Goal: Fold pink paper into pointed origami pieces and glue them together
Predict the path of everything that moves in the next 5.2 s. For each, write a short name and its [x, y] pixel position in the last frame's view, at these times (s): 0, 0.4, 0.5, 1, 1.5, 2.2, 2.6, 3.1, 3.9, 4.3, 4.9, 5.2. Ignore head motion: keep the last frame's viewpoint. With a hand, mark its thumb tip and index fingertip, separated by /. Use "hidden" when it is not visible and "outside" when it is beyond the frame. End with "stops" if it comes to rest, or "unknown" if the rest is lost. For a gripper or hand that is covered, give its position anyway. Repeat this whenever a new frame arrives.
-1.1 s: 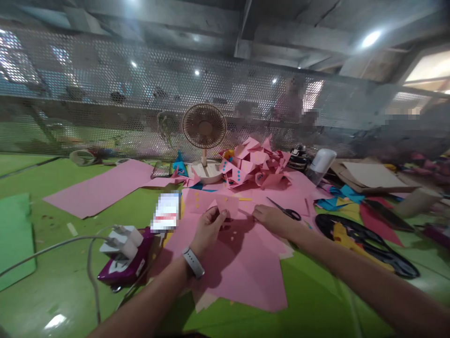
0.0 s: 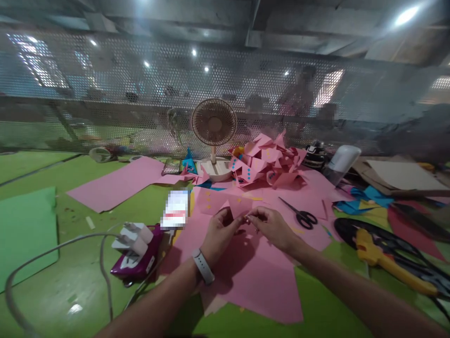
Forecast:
left hand: [245, 217]/[242, 219] [247, 217]/[239, 219] [247, 218]/[241, 219] [246, 218]/[239, 219] [246, 218]/[241, 219] [242, 214]/[240, 214] [241, 214]/[240, 212] [249, 221]/[242, 223] [251, 224]/[242, 221] stops
right hand: [249, 216]/[245, 220] [251, 218]/[247, 220] [251, 218]/[247, 221] [251, 220]/[249, 224] [252, 220]/[250, 224] [258, 224]/[258, 227] [261, 233]/[255, 235] [252, 221]/[249, 223] [253, 222]/[251, 224] [254, 221]/[252, 224] [253, 212]/[251, 216] [253, 212]/[251, 218]

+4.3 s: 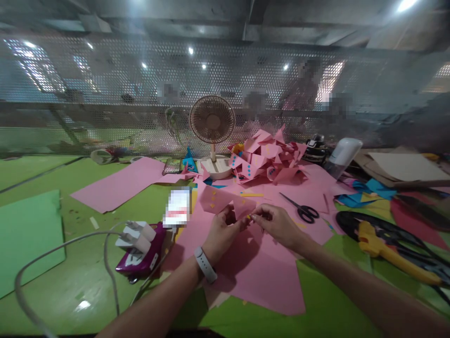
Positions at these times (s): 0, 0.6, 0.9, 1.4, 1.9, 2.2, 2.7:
left hand: [252, 219]/[240, 218] [252, 219]/[247, 214] [252, 219]/[249, 214] [252, 220]/[249, 214] [252, 221]/[250, 211] [253, 222]/[252, 211] [250, 218]/[248, 220]
right hand: [254, 217]/[252, 219] [253, 208]/[251, 211] [252, 208]/[251, 213] [253, 208]/[252, 212] [254, 209]/[252, 212] [255, 210]/[254, 211] [257, 206]/[256, 211]

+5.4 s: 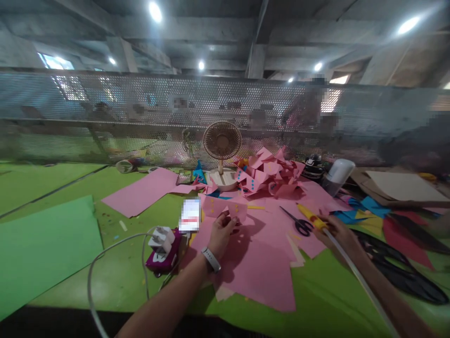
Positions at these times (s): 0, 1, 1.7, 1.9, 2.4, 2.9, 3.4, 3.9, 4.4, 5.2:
yellow glue gun: [315, 221] [269, 231] [268, 233] [267, 234] [275, 228] [345, 238] [341, 246] [355, 250] stops
left hand: [240, 218]/[238, 215] [246, 221]/[242, 226] [246, 221]/[247, 225] [246, 221]/[247, 225] [245, 222]/[244, 223] [241, 218]/[239, 219] [241, 218]/[239, 218] [241, 218]/[240, 219] [242, 218]/[240, 219] [249, 224]/[242, 224]
right hand: [308, 227]/[308, 218] [265, 239]/[267, 236] [264, 240]/[264, 236] [264, 240]/[265, 238] [270, 234]/[271, 231] [342, 245]/[344, 237] [328, 230]/[327, 228] [261, 215]/[262, 217] [263, 214]/[260, 216] [250, 226]/[250, 230]

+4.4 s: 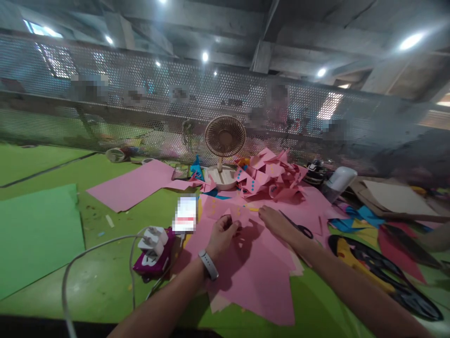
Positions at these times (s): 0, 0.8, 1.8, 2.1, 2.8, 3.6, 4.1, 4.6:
folded pink paper piece with yellow dots: [226, 212] [232, 214] [235, 215] [235, 215] [235, 219] stops
left hand: [243, 222]/[241, 223] [250, 229]/[242, 228] [251, 230]/[244, 227] [252, 231]/[244, 229] [254, 235]/[250, 230] [250, 231]/[250, 233] [251, 230]/[249, 234] [252, 233]/[251, 236]
right hand: [263, 218]/[260, 219] [251, 231]/[250, 234] [255, 234]/[253, 237] [256, 231]/[253, 233] [256, 230]/[252, 232] [256, 231]/[252, 233] stops

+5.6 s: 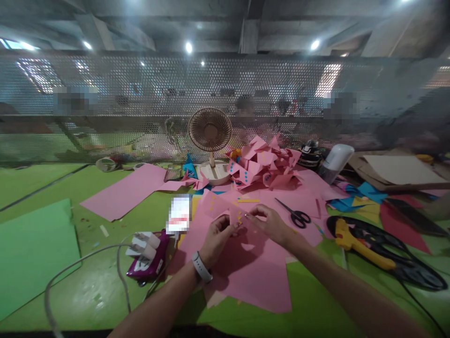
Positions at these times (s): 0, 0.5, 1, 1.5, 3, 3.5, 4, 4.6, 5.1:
folded pink paper piece with yellow dots: [226, 213] [224, 215] [221, 216] [241, 196] [242, 215] [275, 174] [269, 155] [263, 138] [263, 138]
left hand: [241, 223]/[237, 229] [239, 221]/[237, 234] [238, 222]/[235, 232] [218, 210]/[217, 203] [215, 207]/[218, 224] [217, 209]/[223, 205] [223, 210]/[227, 207] [227, 214]/[231, 213] [243, 236]/[244, 221]
right hand: [248, 216]/[248, 218] [247, 220]/[247, 222] [244, 224]/[244, 227] [261, 206]/[257, 207] [256, 203]/[261, 209] [293, 168]/[287, 174] unknown

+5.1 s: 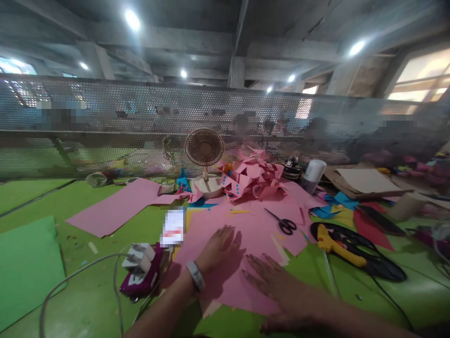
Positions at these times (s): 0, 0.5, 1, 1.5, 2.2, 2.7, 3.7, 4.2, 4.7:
large pink paper sheet: [238, 261] [238, 261] [238, 261] [238, 261] [238, 261] [234, 258] [233, 259] [231, 252] [232, 247]
left hand: [237, 244]/[238, 230] [241, 257]/[240, 235] stops
right hand: [271, 335]/[247, 274] [261, 306]/[244, 277] [262, 315]/[244, 296] outside/[245, 290] [265, 333]/[247, 283] [258, 314]/[243, 275] [256, 313]/[242, 270] [265, 278]/[246, 259] [268, 263]/[258, 242]

